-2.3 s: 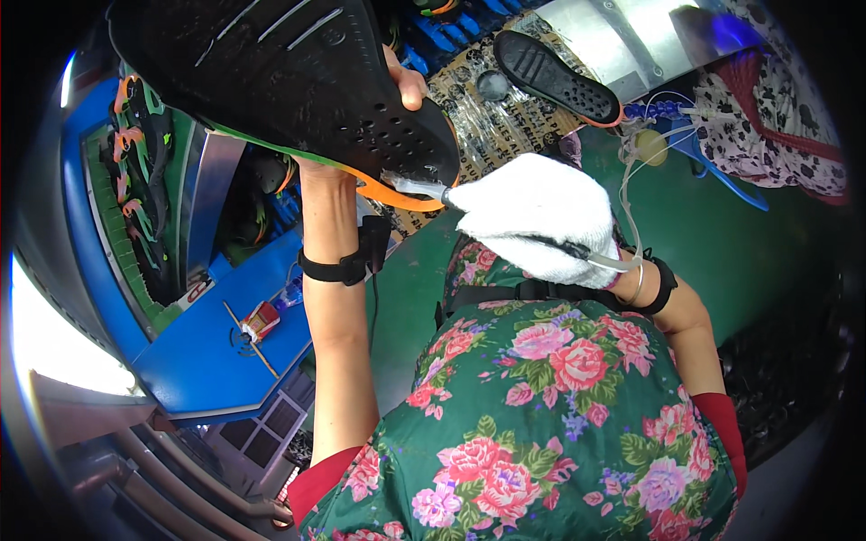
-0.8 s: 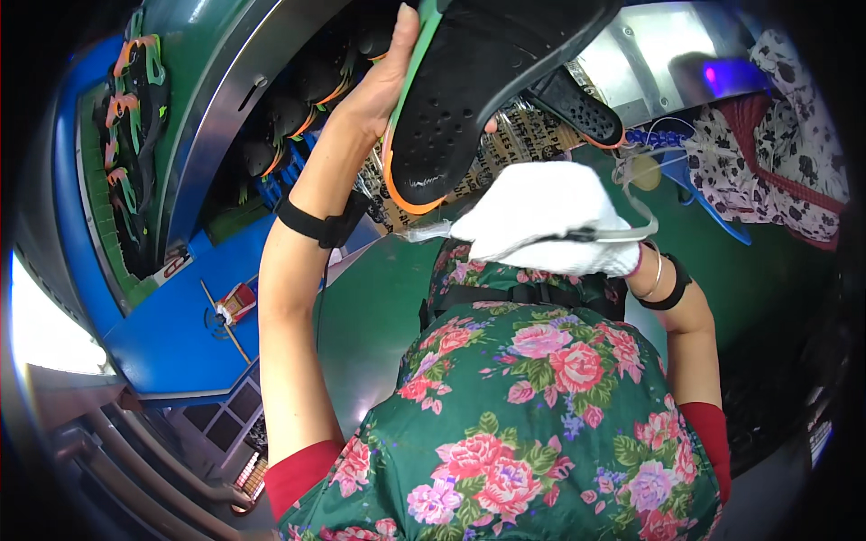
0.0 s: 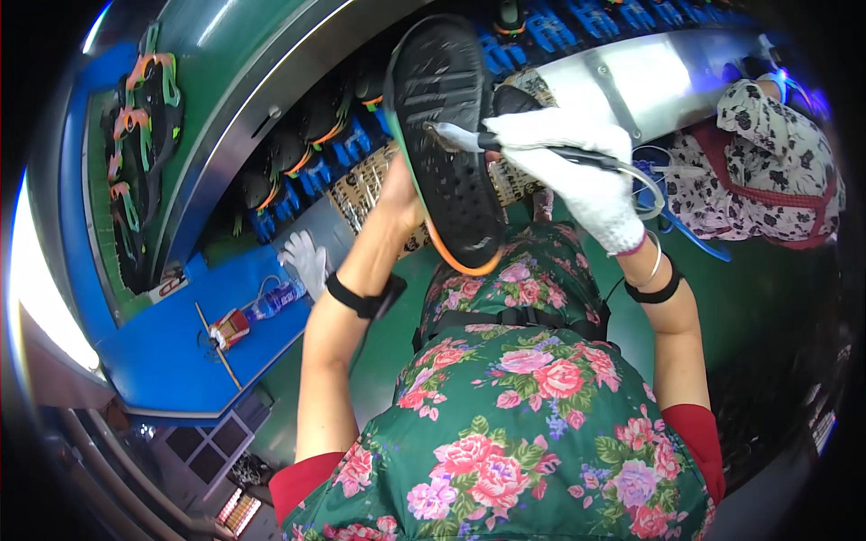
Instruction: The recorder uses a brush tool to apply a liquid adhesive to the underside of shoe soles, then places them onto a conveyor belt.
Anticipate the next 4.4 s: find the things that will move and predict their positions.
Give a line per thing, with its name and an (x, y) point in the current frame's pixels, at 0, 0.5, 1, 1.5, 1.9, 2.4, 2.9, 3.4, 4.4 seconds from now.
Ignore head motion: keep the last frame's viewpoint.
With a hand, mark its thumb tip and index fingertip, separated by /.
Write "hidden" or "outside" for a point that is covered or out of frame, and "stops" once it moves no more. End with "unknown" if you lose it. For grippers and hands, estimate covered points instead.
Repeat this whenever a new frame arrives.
glue brush with feed tube: (503, 143) (519, 164) (519, 92) (494, 130) (469, 160) (472, 186) (487, 183) (471, 247) (548, 52)
black shoe sole with orange-green rim: (444, 142) (459, 144) (468, 140) (465, 132) (429, 106) (407, 80) (382, 89) (400, 110) (469, 128)
left hand: (412, 126)/(459, 125) (377, 154)/(461, 134) (413, 148)/(493, 121) (409, 156)/(478, 133) (383, 135)/(468, 93) (356, 100)/(465, 48) (343, 103)/(449, 53) (331, 109)/(455, 70) (409, 123)/(479, 120)
right hand: (516, 160)/(501, 139) (526, 188)/(518, 167) (532, 151)/(508, 107) (498, 184)/(472, 150) (499, 190)/(480, 165) (478, 229)/(461, 195) (497, 230)/(486, 210) (487, 269)/(470, 256) (541, 90)/(528, 65)

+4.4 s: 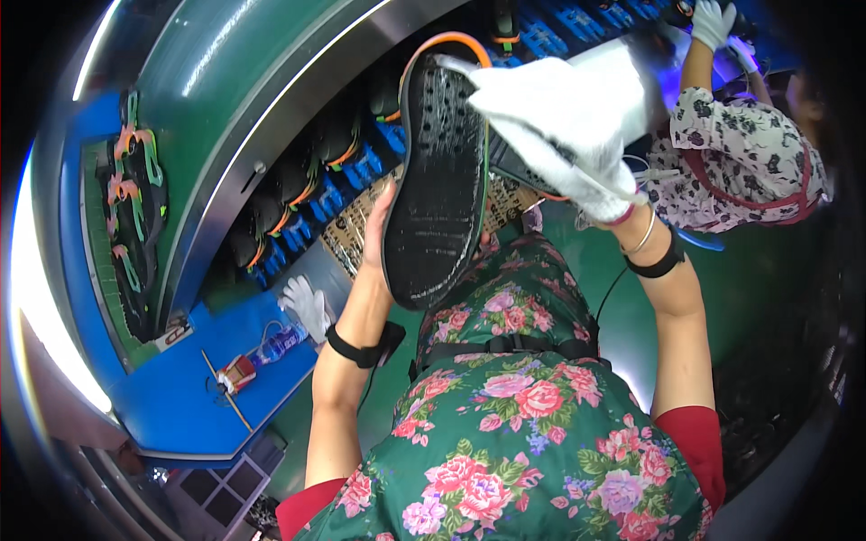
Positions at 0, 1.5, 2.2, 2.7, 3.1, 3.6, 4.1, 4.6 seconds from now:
glue brush with feed tube: (498, 97) (466, 231) (604, 150) (626, 100) (644, 100) (638, 102) (580, 128) (519, 146)
black shoe sole with orange-green rim: (440, 173) (171, 127) hidden hidden hidden hidden hidden hidden
left hand: (383, 175)/(449, 164) (180, 168)/(127, 192) unknown
right hand: (497, 135)/(479, 115) (467, 236)/(457, 222) (599, 149)/(593, 138) (621, 96)/(617, 89) (639, 96)/(636, 89) (635, 103)/(633, 95) (582, 128)/(577, 115) (534, 144)/(529, 131)

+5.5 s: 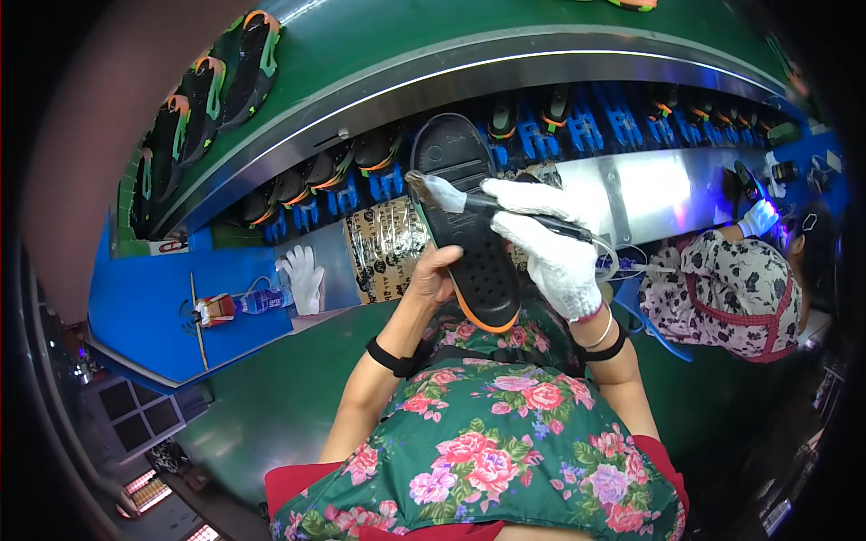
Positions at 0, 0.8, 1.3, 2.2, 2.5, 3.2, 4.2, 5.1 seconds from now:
glue brush with feed tube: (498, 210) (486, 218) (491, 239) (488, 247) (481, 257) (475, 276) (495, 280) (517, 277)
black shoe sole with orange-green rim: (464, 220) (469, 237) (468, 229) (441, 217) (447, 210) (435, 187) (428, 177) (460, 173)
left hand: (449, 244)/(474, 217) (407, 225)/(478, 210) (401, 223)/(482, 214) (380, 210)/(457, 207) (371, 199)/(472, 214) (344, 189)/(460, 185) (341, 179)/(456, 174) (364, 172)/(482, 178)
right hand: (508, 229)/(502, 197) (489, 259)/(474, 226) (486, 279)/(481, 253) (483, 285)/(474, 269) (479, 294)/(470, 276) (481, 301)/(472, 287) (496, 304)/(496, 295) (520, 294)/(522, 284)

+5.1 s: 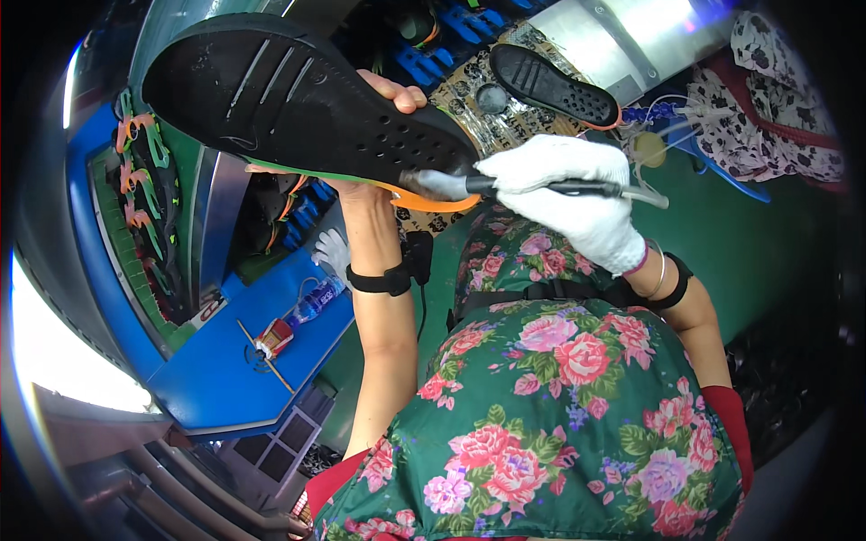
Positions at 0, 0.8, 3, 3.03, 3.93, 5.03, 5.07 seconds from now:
glue brush with feed tube: (494, 184) (480, 198) (473, 115) (458, 131) (445, 147) (469, 212) (467, 194)
black shoe sole with orange-green rim: (314, 111) (389, 108) (479, 109) (475, 113) (387, 86) (364, 93) (366, 96)
left hand: (255, 173)/(372, 89) (270, 117)/(421, 56) (413, 147)/(484, 107) (413, 150)/(481, 109) (343, 125)/(434, 51) (295, 143)/(403, 49) (297, 146)/(420, 52)
right hand: (509, 205)/(503, 191) (502, 242)/(480, 231) (484, 173)/(442, 151) (481, 185)/(433, 165) (465, 187)/(433, 173) (488, 225)/(474, 217) (492, 220)/(480, 212)

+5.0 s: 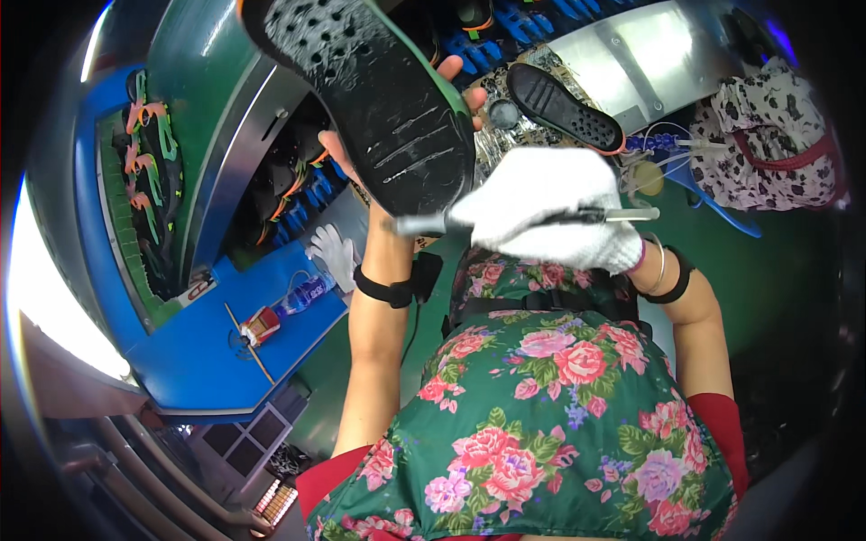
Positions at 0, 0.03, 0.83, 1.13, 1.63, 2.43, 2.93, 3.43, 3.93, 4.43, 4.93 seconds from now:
glue brush with feed tube: (474, 220) (473, 203) (464, 217) (469, 116) (534, 104) (536, 152) (559, 131) (451, 105) (426, 120) (430, 95) (438, 145)
black shoe sole with orange-green rim: (379, 97) (381, 100) (416, 99) (431, 105) (214, 174) (171, 128) stops
black shoe sole with orange-green rim: hidden hidden hidden hidden hidden outside (340, 86) (435, 141) (466, 128) (435, 121) (424, 118)
left hand: (305, 136)/(423, 58) (307, 139)/(438, 64) (324, 97)/(449, 68) (360, 118)/(428, 85) (176, 265)/(244, 139) outside (368, 111)/(330, 88) (361, 163)/(432, 104) (409, 154)/(479, 110) (401, 143)/(462, 107) (398, 139)/(456, 111)
right hand: (491, 236)/(478, 225) (495, 231)/(485, 220) (488, 247)/(465, 244) (496, 135)/(479, 127) (553, 122)/(549, 106) (554, 156)/(546, 139) (582, 147)/(568, 109) (481, 147)/(466, 135) (472, 162)/(451, 147) (478, 155)/(451, 118) (455, 186)/(425, 162)

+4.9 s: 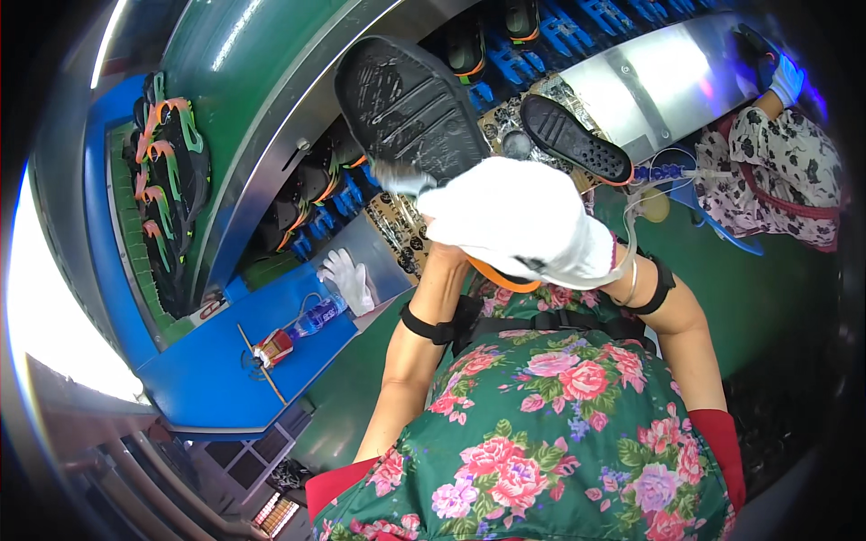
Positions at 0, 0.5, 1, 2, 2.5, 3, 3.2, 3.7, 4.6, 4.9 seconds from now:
glue brush with feed tube: (449, 199) (471, 196) (478, 238) (501, 228) (484, 237) (537, 209) (524, 234) (517, 258) (511, 248) (539, 174)
black shoe sole with orange-green rim: (433, 156) (412, 161) (394, 148) (355, 139) (366, 123) (377, 119) (390, 107) (417, 119) (463, 145) (471, 170)
left hand: (408, 176)/(464, 148) (364, 182)/(460, 159) (344, 184)/(452, 145) (353, 167)/(427, 130) (341, 167)/(427, 108) (350, 159)/(433, 102) (362, 142)/(449, 104) (384, 132)/(460, 111) (403, 117)/(491, 131) (448, 167)/(485, 154)
right hand: (465, 237)/(438, 217) (491, 241)/(469, 221) (499, 266)/(480, 256) (516, 245)/(511, 240) (509, 265)/(498, 255) (541, 223)/(539, 204) (538, 249)/(532, 235) (531, 274)/(518, 268) (527, 263)/(520, 257) (539, 198)/(527, 179)

